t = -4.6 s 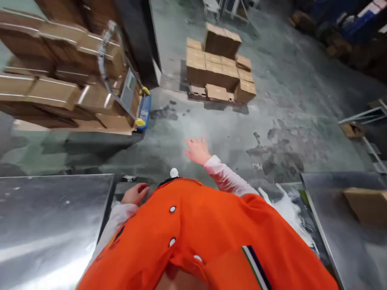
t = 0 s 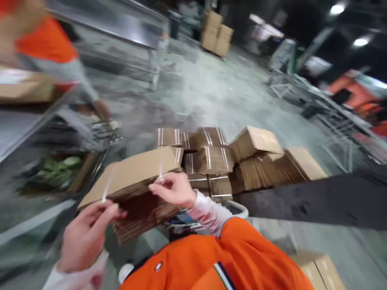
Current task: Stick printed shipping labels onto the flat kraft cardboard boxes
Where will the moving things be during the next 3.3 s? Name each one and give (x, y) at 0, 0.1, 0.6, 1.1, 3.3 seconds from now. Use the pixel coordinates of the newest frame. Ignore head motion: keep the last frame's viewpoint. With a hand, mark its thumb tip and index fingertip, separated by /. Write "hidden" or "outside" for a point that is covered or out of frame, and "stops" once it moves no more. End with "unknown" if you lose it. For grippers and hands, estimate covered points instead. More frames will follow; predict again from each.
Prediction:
bundle of flat kraft cardboard boxes: (138, 189) (76, 224) hidden hidden hidden
white plastic strap: (161, 171) (114, 194) hidden hidden hidden
white plastic strap: (106, 192) outside hidden hidden hidden
left hand: (122, 203)/(118, 210) (33, 272)/(32, 281) unknown
right hand: (146, 188)/(152, 191) (89, 222)/(104, 225) unknown

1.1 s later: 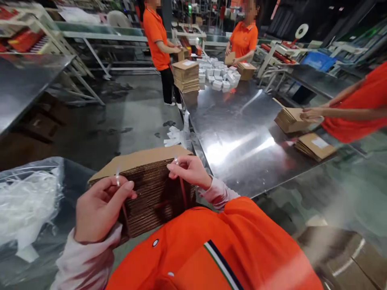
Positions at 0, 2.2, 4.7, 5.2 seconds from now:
bundle of flat kraft cardboard boxes: (148, 185) (207, 97) (201, 95) (201, 95)
white plastic strap: (178, 167) hidden hidden (133, 95)
white plastic strap: (118, 177) (197, 90) hidden (135, 99)
left hand: (134, 182)/(128, 185) (207, 101)/(210, 97) unknown

